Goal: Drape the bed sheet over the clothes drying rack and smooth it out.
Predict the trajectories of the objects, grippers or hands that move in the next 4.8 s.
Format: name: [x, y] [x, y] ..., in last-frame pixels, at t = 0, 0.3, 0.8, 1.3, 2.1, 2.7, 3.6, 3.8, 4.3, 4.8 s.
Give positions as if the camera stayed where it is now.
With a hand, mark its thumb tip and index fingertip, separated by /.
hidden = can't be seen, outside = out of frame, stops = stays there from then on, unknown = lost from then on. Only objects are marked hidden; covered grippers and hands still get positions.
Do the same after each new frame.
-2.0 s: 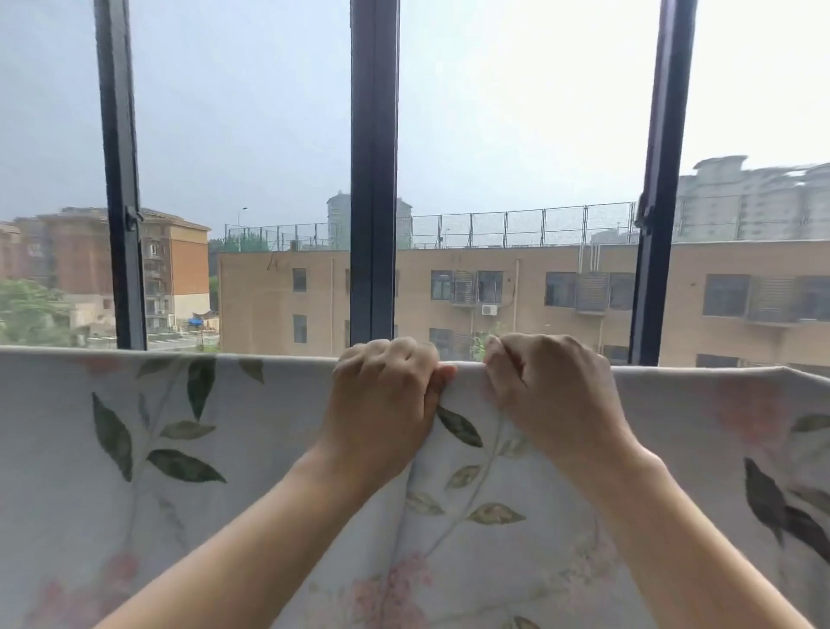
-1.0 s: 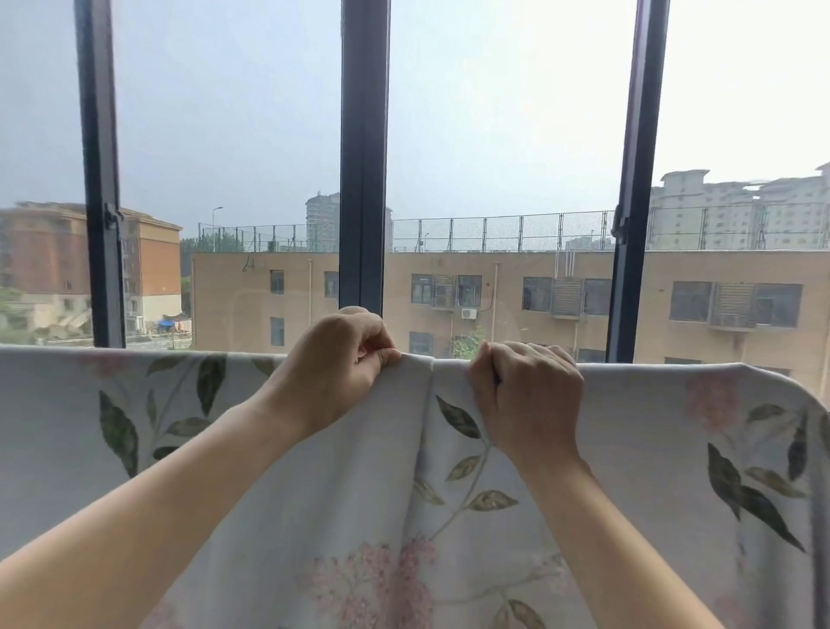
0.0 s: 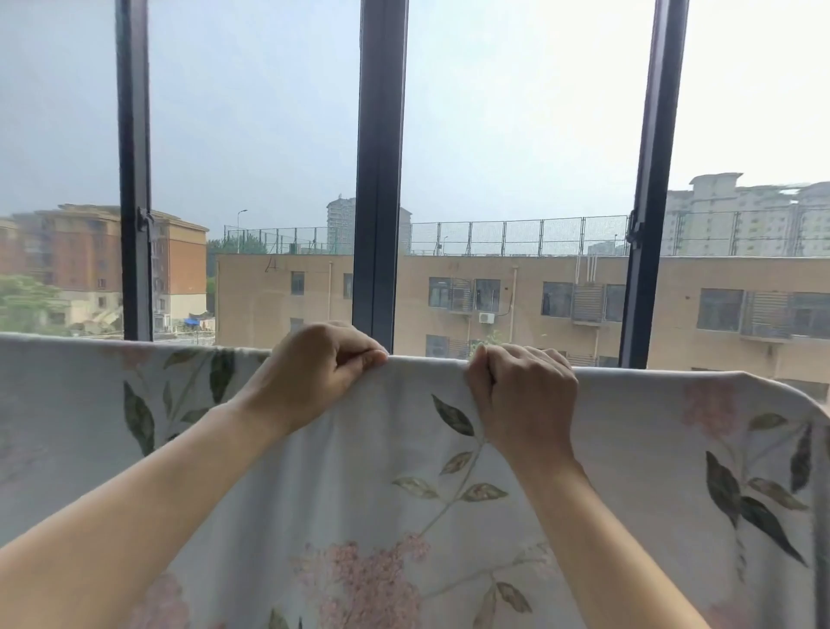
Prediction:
white floral bed sheet: [409, 493] [392, 495] [355, 493] [341, 500] [300, 505] [267, 486] [215, 486] [199, 484] [149, 497] [146, 490]
left hand: [379, 357]/[387, 359] [339, 358]/[344, 358] [321, 347]/[332, 328] [294, 355]/[294, 361] [250, 348]/[238, 357] [198, 342]/[213, 326] [140, 346]/[138, 356] [125, 347]/[122, 356] [131, 342]/[132, 353] [79, 347]/[101, 338]
right hand: [489, 343]/[490, 384] [484, 343]/[484, 385] [393, 346]/[399, 384] [395, 343]/[400, 381] [334, 342]/[345, 378] [295, 346]/[304, 374] [291, 344]/[296, 376] [287, 344]/[293, 375] [191, 339]/[197, 372] [182, 341]/[188, 374]

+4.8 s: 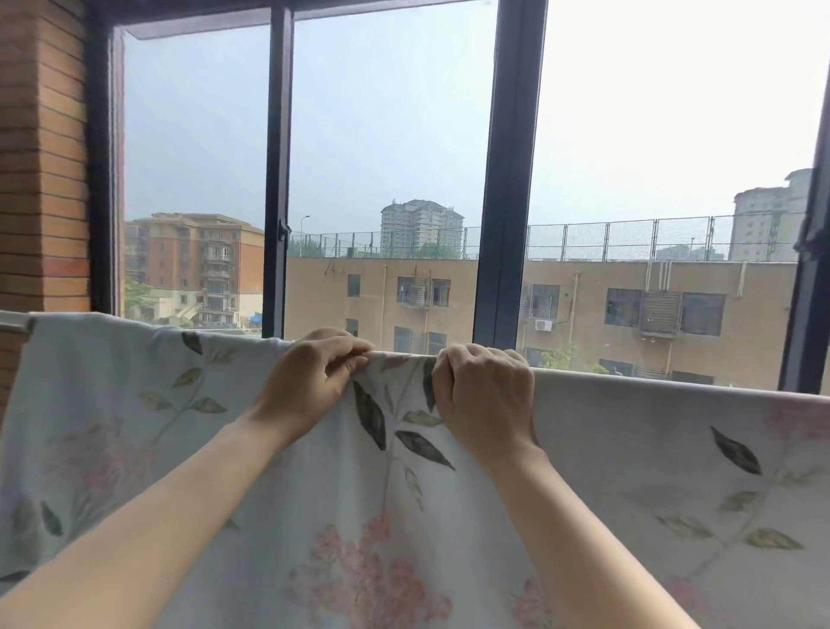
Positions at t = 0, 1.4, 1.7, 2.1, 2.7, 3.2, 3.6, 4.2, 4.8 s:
white floral bed sheet: [434, 493] [360, 492] [376, 480] [360, 477] [304, 470] [270, 469] [262, 455] [258, 458] [305, 447]
left hand: [363, 355]/[373, 347] [339, 351]/[352, 328] [298, 343]/[312, 337] [294, 337]/[304, 338] [237, 344]/[244, 336] [234, 339]/[243, 333] [206, 328]/[213, 330] [159, 323]/[163, 332] [162, 327]/[166, 334]
right hand: [448, 353]/[453, 384] [395, 348]/[400, 376] [402, 347]/[405, 376] [402, 347]/[404, 375] [392, 344]/[394, 371] [274, 333]/[282, 358] [280, 335]/[284, 360] [279, 336]/[285, 362] [216, 330]/[229, 355]

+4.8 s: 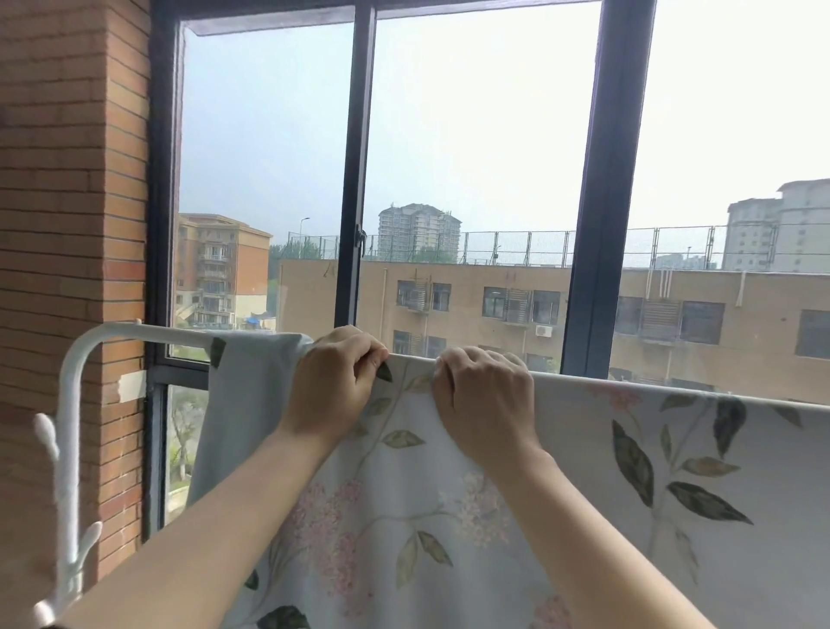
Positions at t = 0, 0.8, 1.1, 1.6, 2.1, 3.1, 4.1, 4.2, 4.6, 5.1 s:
white floral bed sheet: [597, 499] [466, 514] [465, 510] [463, 500] [418, 496] [321, 482] [333, 480] [329, 477] [333, 473] [324, 477]
left hand: [380, 352]/[379, 360] [331, 351]/[345, 347] [330, 343]/[339, 340] [296, 341]/[303, 339] [287, 347]/[294, 343] [238, 366]/[242, 362] [216, 371]/[215, 366] [207, 353]/[222, 353] [218, 314]/[211, 315] [192, 320]/[156, 330]
right hand: [445, 357]/[451, 384] [451, 359]/[453, 383] [451, 357]/[455, 383] [459, 357]/[461, 386] [415, 350]/[419, 378] [321, 341]/[331, 363] [323, 340]/[336, 363] [321, 341]/[338, 362] stops

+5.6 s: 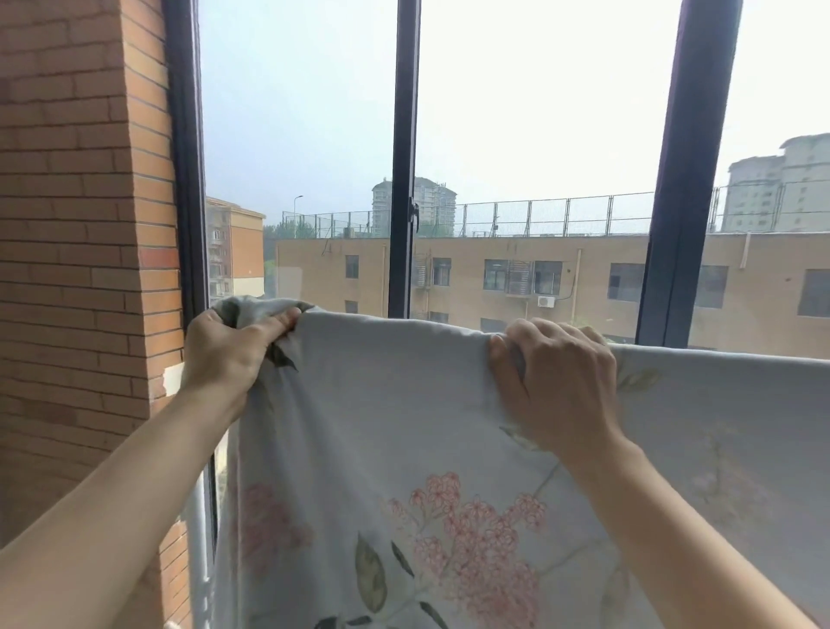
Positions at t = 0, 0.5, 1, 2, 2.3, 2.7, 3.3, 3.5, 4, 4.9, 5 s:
white floral bed sheet: [519, 480] [546, 449] [538, 461] [509, 458] [402, 460] [405, 464] [414, 456] [414, 462] [414, 464] [471, 450] [466, 443]
left hand: [301, 308]/[279, 315] [288, 306]/[265, 316] [279, 293]/[276, 306] [260, 311]/[263, 315] [239, 311]/[235, 315] [228, 305]/[201, 322] [219, 276]/[178, 292] [205, 294]/[159, 310] [221, 284]/[163, 286] [161, 320]/[206, 355] [158, 316]/[207, 347]
right hand: [497, 336]/[515, 365] [331, 311]/[360, 337] [340, 319]/[370, 349] [334, 317]/[362, 349] [333, 318]/[363, 348] [318, 318]/[356, 348] [318, 322]/[357, 349] [312, 322]/[350, 343] [300, 326]/[341, 340] [246, 316]/[274, 336] [248, 320]/[274, 341]

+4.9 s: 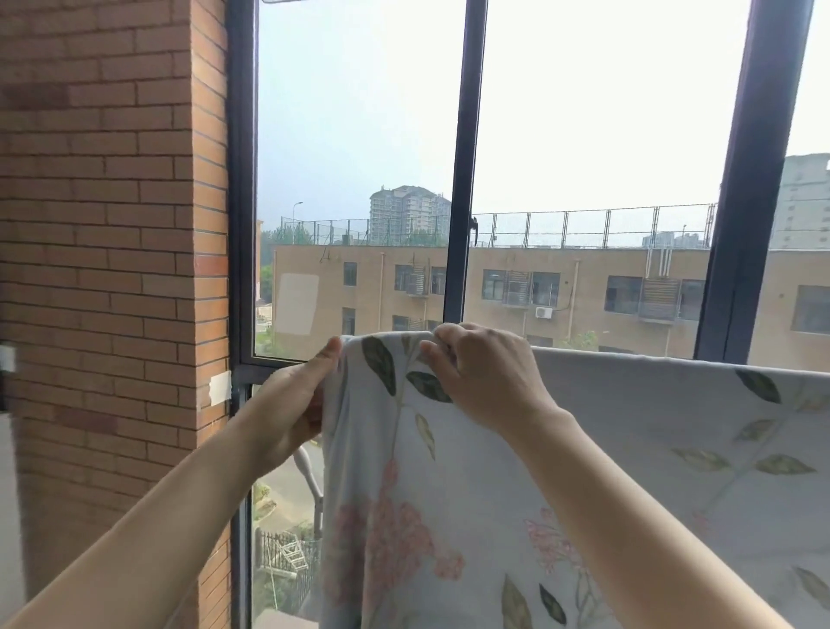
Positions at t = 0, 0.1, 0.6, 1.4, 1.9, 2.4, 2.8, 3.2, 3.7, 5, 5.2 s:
white floral bed sheet: [635, 473] [629, 466] [613, 458] [497, 489] [495, 503] [492, 560] [492, 560] [492, 560] [492, 560] [484, 556] [469, 568]
left hand: [346, 340]/[367, 374] [342, 335]/[378, 366] [335, 297]/[350, 322] [292, 362]/[309, 359] [269, 424]/[278, 437] [206, 536]/[224, 535] outside outside [179, 620]/[191, 613] outside/[337, 576] outside/[336, 591]
right hand: [427, 336]/[445, 356] [427, 340]/[444, 361] [428, 344]/[445, 365] [419, 351]/[439, 359] [403, 352]/[416, 331] [323, 510]/[323, 502] [301, 619]/[296, 605] [266, 593]/[271, 570] [280, 595]/[285, 548] [415, 594]/[404, 559] outside/[378, 626]

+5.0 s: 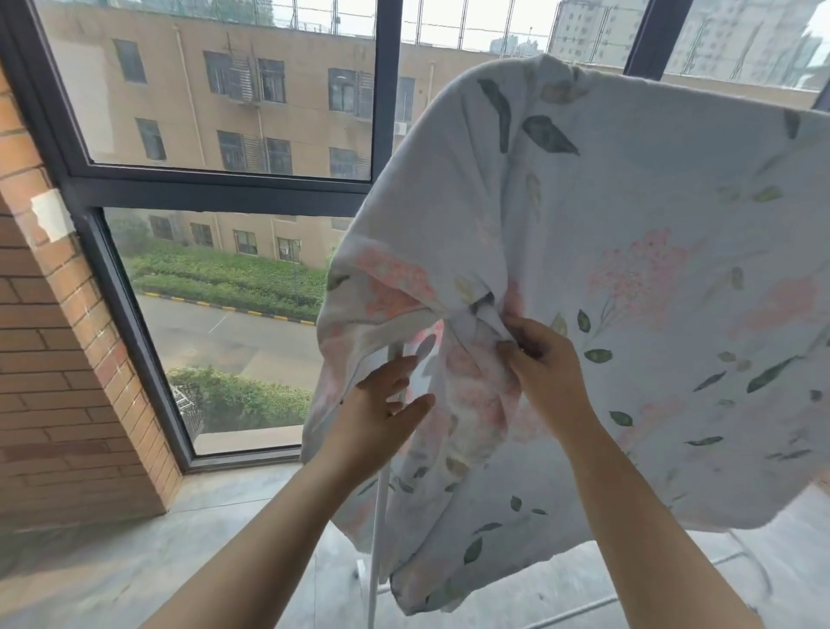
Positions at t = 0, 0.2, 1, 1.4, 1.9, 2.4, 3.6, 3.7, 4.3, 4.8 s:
white floral bed sheet: [571, 298] [582, 304] [413, 352] [374, 355] [478, 337] [418, 290] [299, 292] [289, 285] [240, 262] [166, 211]
left hand: [428, 393]/[416, 352] [444, 402]/[431, 360] [162, 397]/[190, 328] [158, 352]/[159, 280] [297, 348]/[295, 270] [272, 233]/[298, 231] [165, 179]/[198, 190] [153, 157]/[188, 193] [144, 0]/[164, 35] outside
right hand: [505, 343]/[489, 320] [520, 369]/[500, 368] [308, 408]/[306, 401] [234, 335]/[249, 310] [347, 360]/[406, 296] [402, 314]/[400, 305] [297, 318]/[277, 307] [274, 324]/[278, 305] [219, 166]/[259, 142] [325, 102]/[387, 33]

